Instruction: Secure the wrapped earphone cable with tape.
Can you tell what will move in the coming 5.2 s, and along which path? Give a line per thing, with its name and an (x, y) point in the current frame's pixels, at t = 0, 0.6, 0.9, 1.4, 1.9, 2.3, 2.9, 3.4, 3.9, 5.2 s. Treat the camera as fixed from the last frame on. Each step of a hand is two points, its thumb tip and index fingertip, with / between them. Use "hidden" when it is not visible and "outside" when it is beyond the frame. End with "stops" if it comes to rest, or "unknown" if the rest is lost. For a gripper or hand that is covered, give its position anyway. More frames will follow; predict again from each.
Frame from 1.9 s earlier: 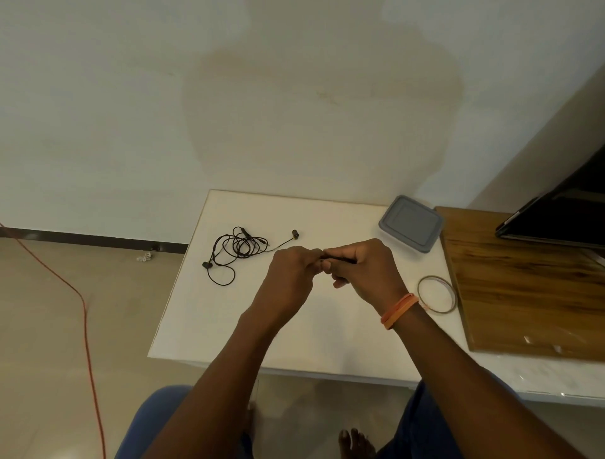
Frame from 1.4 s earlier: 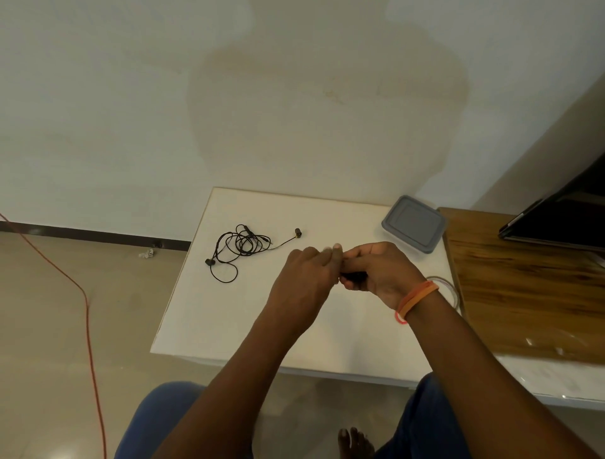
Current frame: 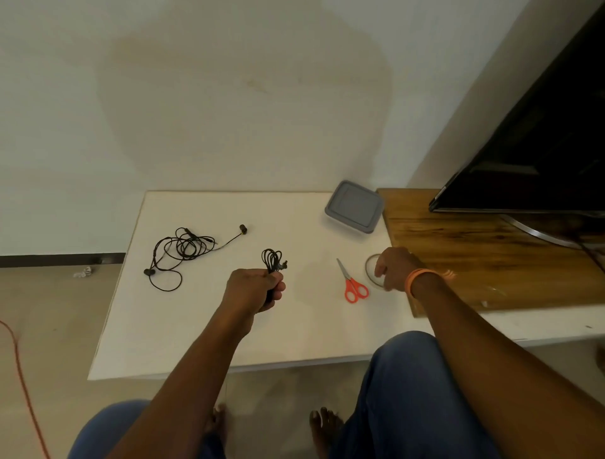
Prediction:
coiled black earphones: (272, 273) (271, 270) (271, 253) (259, 283) (275, 273) (281, 276) (280, 274) (277, 274) (229, 248) (235, 255)
roll of clear tape: (381, 271) (381, 261) (350, 242) (254, 244) hidden hidden hidden (259, 268) (286, 270) (264, 288)
left hand: (276, 275)/(282, 279) (276, 271)/(281, 276) (276, 256)/(283, 257) (267, 297)/(277, 296) (273, 283)/(282, 282) (276, 286)/(283, 285) (277, 284)/(280, 286) (269, 276)/(272, 285) (240, 254)/(247, 260) (247, 248)/(263, 265)
right hand: (381, 287)/(378, 274) (364, 271)/(380, 264) (353, 223)/(355, 228) (268, 253)/(269, 256) (279, 249)/(278, 259) (303, 237)/(298, 234) (296, 234)/(292, 234) (281, 243)/(279, 241) (298, 236)/(294, 238) (275, 285)/(260, 250)

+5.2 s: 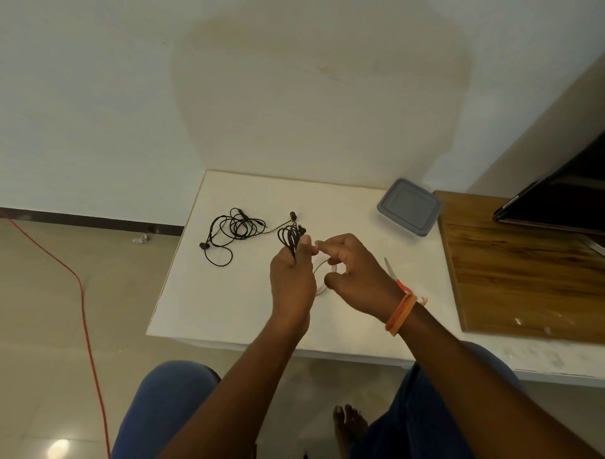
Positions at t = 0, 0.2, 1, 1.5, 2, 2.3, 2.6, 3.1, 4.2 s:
coiled black earphones: (292, 240) (294, 240) (290, 238) (291, 233) (297, 231) (299, 233) (296, 233) (295, 231) (305, 236)
roll of clear tape: (323, 276) (323, 281) (313, 279) (304, 274) (316, 275) (309, 274) (313, 277) (314, 269) (319, 271)
orange-handled scissors: (397, 282) (397, 282) (397, 282) (397, 285) (398, 287) (371, 288) (355, 281) (341, 287) (334, 279)
left hand: (304, 235)/(318, 254) (316, 235)/(316, 252) (306, 250)/(300, 258) (304, 246)/(291, 254) (312, 247)/(294, 249) (312, 247)/(295, 253) (313, 246)/(299, 252) (312, 244)/(302, 251) (318, 251)/(311, 252)
right hand: (327, 275)/(314, 239) (319, 278)/(311, 243) (313, 291)/(309, 252) (348, 257)/(338, 246) (394, 291)/(412, 293) (365, 296)/(374, 300) (357, 293)/(367, 295) (336, 302)/(363, 299) (331, 292)/(355, 293)

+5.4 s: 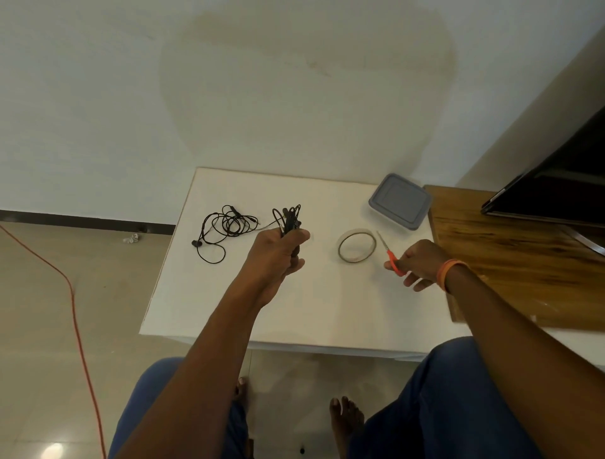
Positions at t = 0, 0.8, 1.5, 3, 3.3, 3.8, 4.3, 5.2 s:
coiled black earphones: (290, 225) (316, 231) (316, 232) (325, 255) (321, 242) (335, 247) (327, 250) (338, 246)
roll of clear tape: (356, 246) (389, 244) stops
orange-handled scissors: (391, 256) (413, 267) stops
left hand: (307, 237)/(295, 242) (331, 245)/(320, 248) (329, 249)/(322, 252) (329, 267)/(339, 274) (322, 262)/(331, 271) (342, 252)/(339, 266) (350, 268)/(337, 270) (334, 241)/(330, 265)
right hand: (384, 261)/(398, 271) (391, 253)/(395, 251) (339, 244)/(329, 240) (320, 252)/(308, 256) (318, 251)/(308, 256) (336, 227)/(329, 235) (332, 239)/(320, 241) (335, 230)/(332, 239)

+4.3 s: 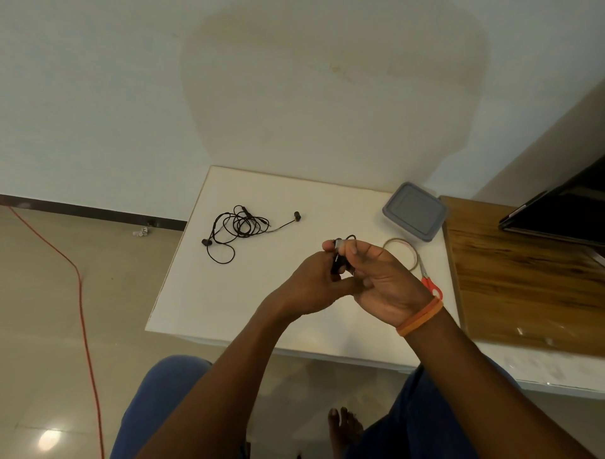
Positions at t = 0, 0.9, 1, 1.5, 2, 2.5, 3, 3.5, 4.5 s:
coiled black earphones: (340, 260) (352, 256) (349, 247) (338, 242) (344, 243) (338, 240) (333, 246) (318, 225) (334, 236)
left hand: (363, 280)/(349, 280) (348, 251)/(343, 275) (346, 246)/(340, 271) (335, 247)/(338, 266) (339, 245)/(339, 268) (337, 239)/(339, 268) (324, 255)/(331, 273) (316, 236)/(335, 241) (324, 242)/(337, 252)
right hand: (348, 249)/(334, 250) (352, 241)/(346, 249) (348, 242)/(345, 250) (349, 251)/(345, 253) (350, 248)/(344, 248) (343, 249)/(340, 248) (340, 251)/(331, 253) (357, 242)/(348, 244) (335, 247)/(327, 248)

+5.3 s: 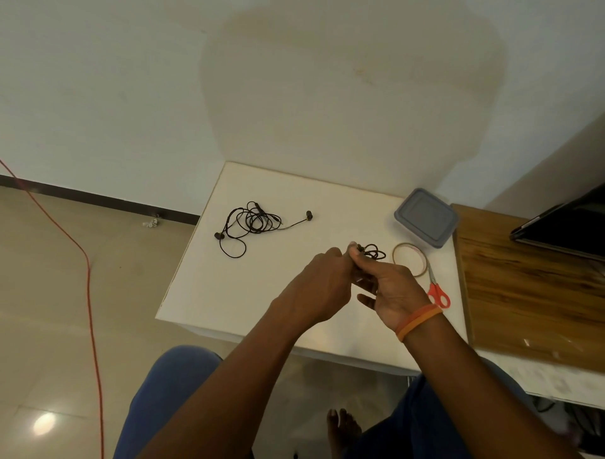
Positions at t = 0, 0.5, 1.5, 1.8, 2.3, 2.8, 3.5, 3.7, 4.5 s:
left hand: (340, 269)/(354, 248) (351, 260)/(359, 257) (362, 253)/(360, 232) (365, 262)/(369, 244) (356, 253)/(355, 251) (355, 251)/(357, 250) (342, 239)/(344, 243) stops
right hand: (349, 250)/(347, 263) (356, 245)/(352, 255) (363, 242)/(355, 250) (367, 241)/(361, 250) (365, 240)/(365, 252) (363, 241)/(363, 253) (360, 240)/(356, 244) (352, 242)/(351, 244) (348, 250)/(349, 239)

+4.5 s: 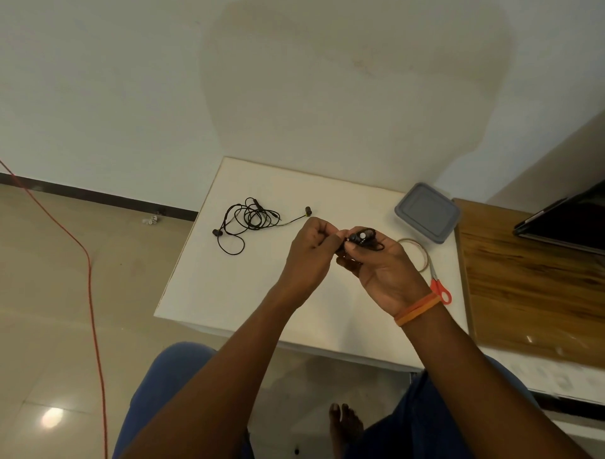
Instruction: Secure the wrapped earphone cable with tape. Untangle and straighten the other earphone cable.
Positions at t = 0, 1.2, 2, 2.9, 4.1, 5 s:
coiled black earphones: (355, 241) (338, 257) (343, 242) (339, 238) (325, 238) (332, 218)
left hand: (339, 233)/(337, 240) (334, 248)/(336, 253) (328, 265)/(340, 266) (332, 246)/(334, 249) (325, 241)/(326, 242) (313, 240)/(312, 246)
right hand: (346, 247)/(346, 236) (338, 257)/(338, 249) (346, 244)/(347, 235) (341, 239)/(347, 233) (325, 243)/(336, 235) (342, 201)/(343, 206)

